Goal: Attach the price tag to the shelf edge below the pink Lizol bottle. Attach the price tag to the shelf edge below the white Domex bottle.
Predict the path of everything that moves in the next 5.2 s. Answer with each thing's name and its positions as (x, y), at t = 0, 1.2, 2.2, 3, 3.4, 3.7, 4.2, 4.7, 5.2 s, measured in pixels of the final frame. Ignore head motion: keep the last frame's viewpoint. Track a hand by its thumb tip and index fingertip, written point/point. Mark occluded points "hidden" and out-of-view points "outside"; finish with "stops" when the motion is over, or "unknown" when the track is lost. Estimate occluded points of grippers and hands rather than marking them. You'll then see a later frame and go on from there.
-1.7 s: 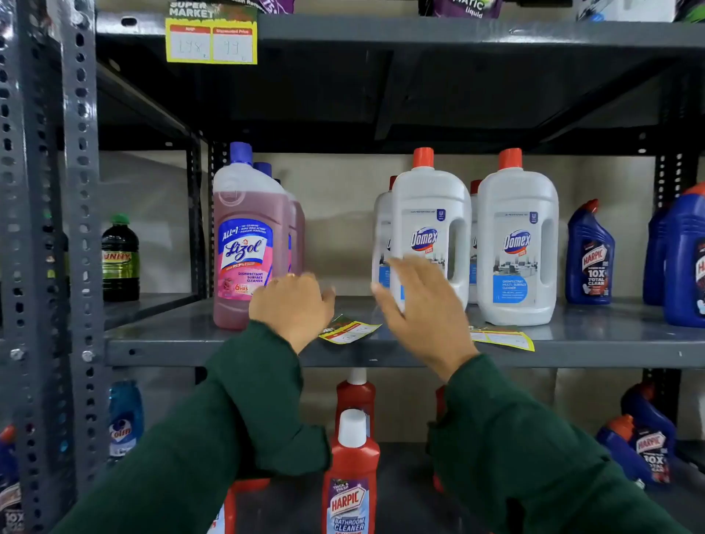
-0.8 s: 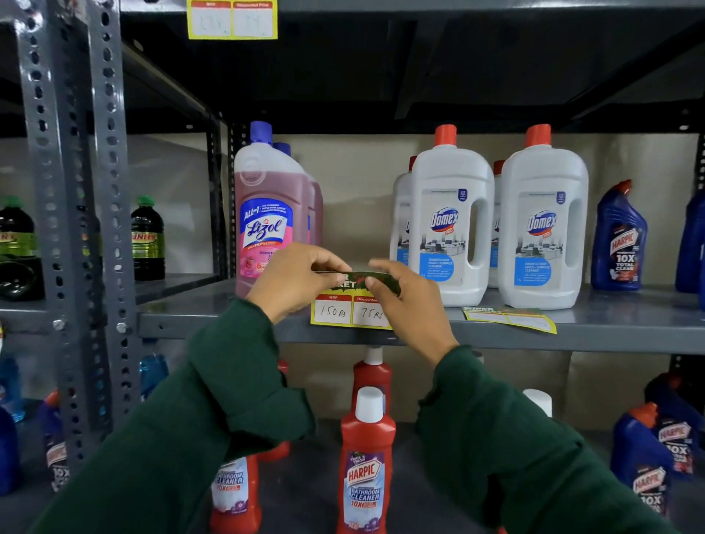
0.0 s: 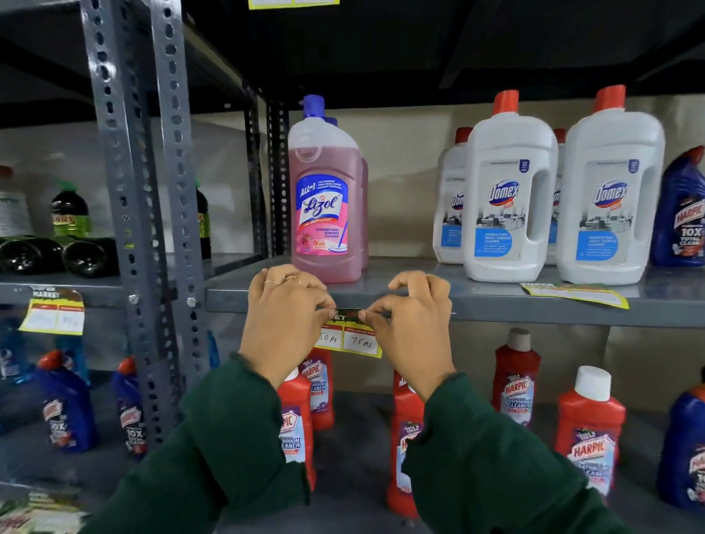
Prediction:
yellow price tag marked 150/75: (347, 335) (341, 322) (342, 319) (332, 320) stops
yellow price tag marked 200/160: (575, 293) (575, 293) (575, 293) (575, 293) (584, 289) (619, 283) (668, 338) (642, 347) (628, 337)
left hand: (333, 306)/(333, 309) (324, 290)/(324, 292) (300, 286)/(296, 289) (446, 279)/(444, 265) (524, 307)/(495, 300) (549, 308)/(504, 281) (593, 309)/(587, 309) (577, 316)/(576, 323) (564, 303)/(570, 313)
right hand: (364, 311)/(370, 311) (359, 290)/(372, 295) (377, 282)/(371, 286) (568, 267)/(559, 272) (587, 279)/(595, 273) (604, 269)/(632, 260) (641, 314)/(628, 300) (617, 318)/(614, 321) (607, 303)/(609, 310)

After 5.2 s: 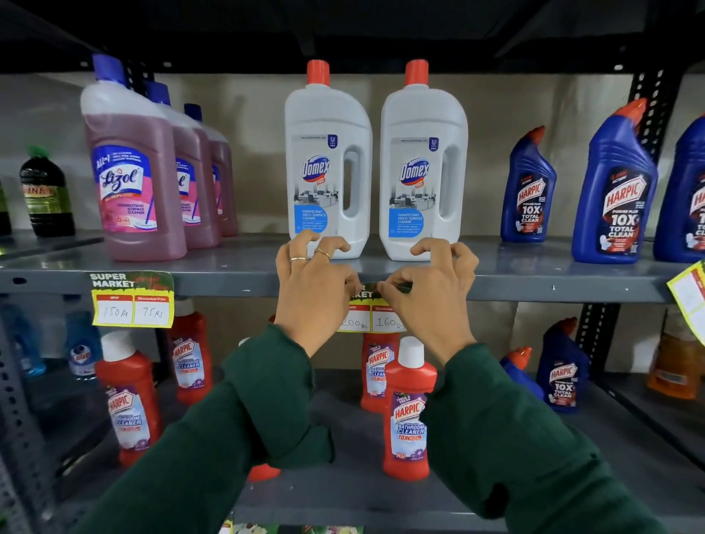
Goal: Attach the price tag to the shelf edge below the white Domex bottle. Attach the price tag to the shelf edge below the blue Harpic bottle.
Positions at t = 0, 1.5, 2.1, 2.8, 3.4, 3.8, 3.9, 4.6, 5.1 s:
yellow price tag marked 200/160: (371, 310) (374, 302) (420, 306) stops
yellow price tag marked 120/100: (692, 299) (692, 299) (692, 299) (683, 294) (696, 320) (690, 327) (685, 327) (684, 308) (680, 310)
left hand: (349, 279)/(354, 288) (336, 274)/(333, 280) (409, 258)/(404, 249) (615, 286)/(593, 271) (690, 294)/(669, 265) (682, 300)/(669, 299) (682, 300)/(667, 302) (684, 279)/(667, 284) (696, 278)/(669, 270)
right hand: (384, 278)/(389, 285) (411, 269)/(407, 274) (502, 263)/(482, 247) outside outside outside outside outside outside

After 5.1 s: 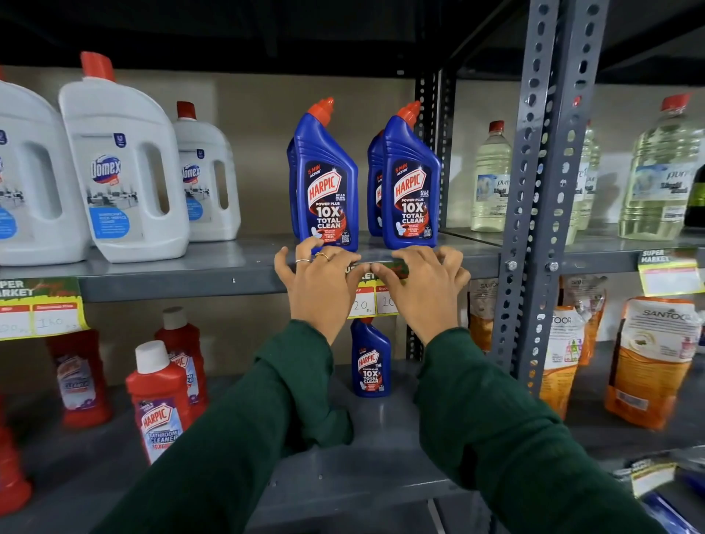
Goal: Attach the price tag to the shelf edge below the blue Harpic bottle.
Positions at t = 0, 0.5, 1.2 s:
left hand: (363, 262)/(352, 256) (334, 257)/(333, 251) (328, 259)/(337, 251)
right hand: (376, 265)/(395, 252) (397, 261)/(405, 256) (429, 273)/(414, 252)

